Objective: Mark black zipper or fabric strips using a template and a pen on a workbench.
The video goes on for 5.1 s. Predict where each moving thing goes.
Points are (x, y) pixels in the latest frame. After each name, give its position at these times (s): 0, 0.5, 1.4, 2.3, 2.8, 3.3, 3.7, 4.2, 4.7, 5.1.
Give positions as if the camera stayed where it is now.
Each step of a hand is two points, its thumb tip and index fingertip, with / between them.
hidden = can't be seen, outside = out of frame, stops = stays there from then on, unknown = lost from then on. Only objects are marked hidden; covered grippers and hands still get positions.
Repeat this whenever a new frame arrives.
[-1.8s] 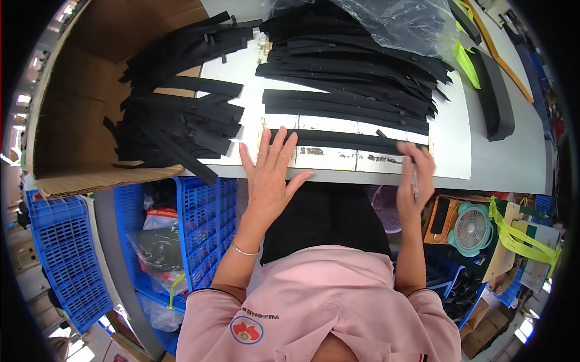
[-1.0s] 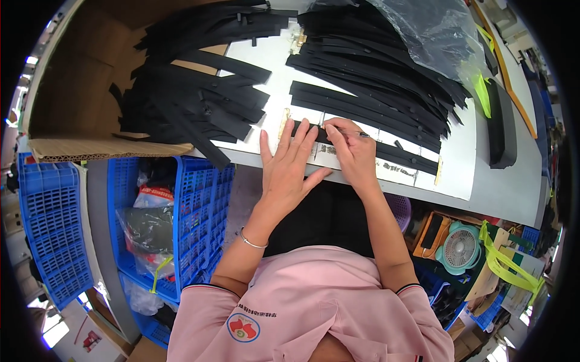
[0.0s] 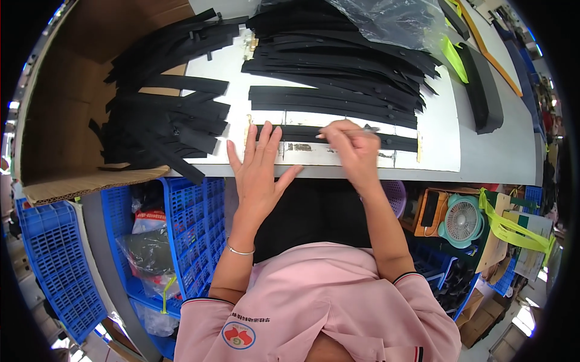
silver marking pen: (352, 132) (371, 129) (363, 134) (408, 133) (408, 138) (411, 150) (422, 142) (408, 145) (407, 144) (414, 163)
black zipper strip: (333, 137) (335, 136) (337, 138) (337, 137) (335, 137) (331, 137) (333, 102) (338, 111) stops
black zipper strip: hidden hidden hidden hidden hidden hidden hidden hidden (167, 98) (291, 117)
left hand: (297, 166)/(278, 130) (333, 185)/(315, 133) (342, 180)/(335, 142) (381, 151)/(382, 139) (382, 147)/(383, 138) (379, 152)/(384, 135) (373, 125)/(373, 107) (192, 124)/(198, 107) (190, 101)/(192, 95) (349, 142)/(351, 131)
right hand: (326, 133)/(323, 135) (355, 126)/(353, 130) (349, 136)/(350, 143) (397, 131)/(393, 134) (396, 138)/(393, 141) (401, 141)/(397, 145) (409, 134)/(402, 133) (395, 130)/(393, 118) (396, 129)/(395, 117) (403, 140)/(404, 129)

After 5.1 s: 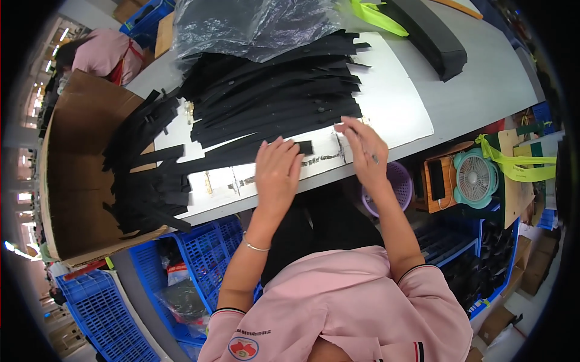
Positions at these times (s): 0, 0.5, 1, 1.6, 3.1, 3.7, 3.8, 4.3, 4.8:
silver marking pen: (368, 150) (373, 169) (377, 162) (259, 152) (307, 137) (308, 140) (305, 144) (323, 142) (361, 124)
black zipper strip: (236, 158) (285, 156) (291, 153) (291, 154) (291, 155) (288, 156) stops
left hand: (297, 157)/(295, 147) (302, 176)/(290, 151) (247, 191)/(230, 173) (251, 189)/(232, 172) (247, 191)/(230, 173) (283, 166)/(280, 159) (283, 166)/(280, 160) (281, 166)/(279, 160) (323, 149)/(320, 143)
right hand: (346, 133)/(344, 122) (364, 154)/(362, 136) (368, 147)/(363, 132) (242, 159)/(243, 158) (289, 139)/(292, 144) (287, 142)/(291, 147) (288, 146)/(293, 151) (304, 146)/(305, 154) (343, 121)/(342, 129)

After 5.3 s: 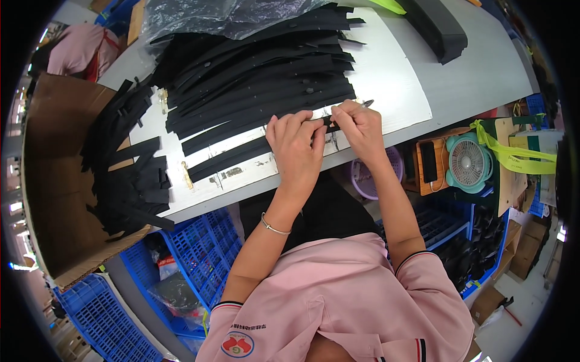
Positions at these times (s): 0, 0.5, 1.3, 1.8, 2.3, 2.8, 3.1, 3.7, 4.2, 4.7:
silver marking pen: (353, 111) (360, 112) (365, 108) (357, 113) (359, 113) (339, 164) (365, 157) (358, 115) (354, 117) (353, 120)
black zipper strip: (269, 144) (271, 143) (255, 115) stops
black zipper strip: hidden hidden hidden hidden (131, 156) (251, 152) (267, 143) (266, 145) stops
left hand: (322, 129)/(319, 124) (314, 129)/(307, 101) (252, 111)/(244, 91) (138, 155)/(136, 140) (153, 137)/(152, 128) (303, 140)/(303, 128) (312, 154)/(312, 133) stops
right hand: (333, 109)/(334, 116) (337, 113)/(335, 120) (340, 103)/(332, 98) (334, 103)/(325, 92) (337, 102)/(328, 92) (327, 147)/(327, 133) (350, 141)/(349, 126) (338, 113)/(335, 112) (335, 114)/(333, 114) (334, 120)/(336, 128)

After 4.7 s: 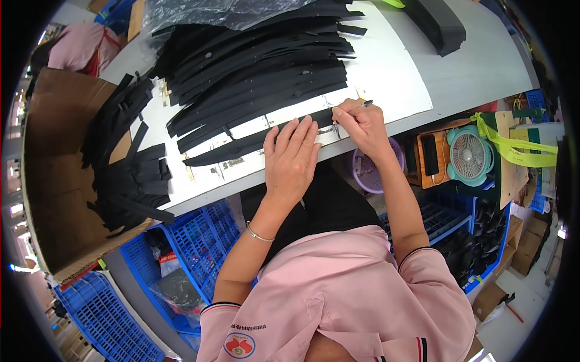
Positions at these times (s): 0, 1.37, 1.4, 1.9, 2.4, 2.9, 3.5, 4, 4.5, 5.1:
silver marking pen: (354, 110) (294, 111) (294, 111) (292, 121) (302, 116) (304, 112) (235, 125) (232, 140) (263, 158) (298, 33)
black zipper strip: (266, 138) (270, 136) (270, 136) (270, 136) (270, 135) (269, 136) (268, 138) (268, 138) (265, 139) (245, 68)
pile of black zipper strips: (254, 67) (254, 67) (254, 67) (254, 67) (254, 67) (254, 67) (254, 67) (254, 67) (254, 67) (240, 42)
left hand: (315, 145)/(314, 125) (284, 158)/(270, 139) unknown
right hand: (336, 110)/(338, 118) (273, 115)/(278, 119) (273, 116)/(278, 119) (276, 126)/(281, 131) (281, 121)/(282, 129) (281, 118)/(280, 126) (217, 141)/(223, 141) (216, 151)/(224, 151) (236, 158)/(228, 152) (295, 54)/(278, 40)

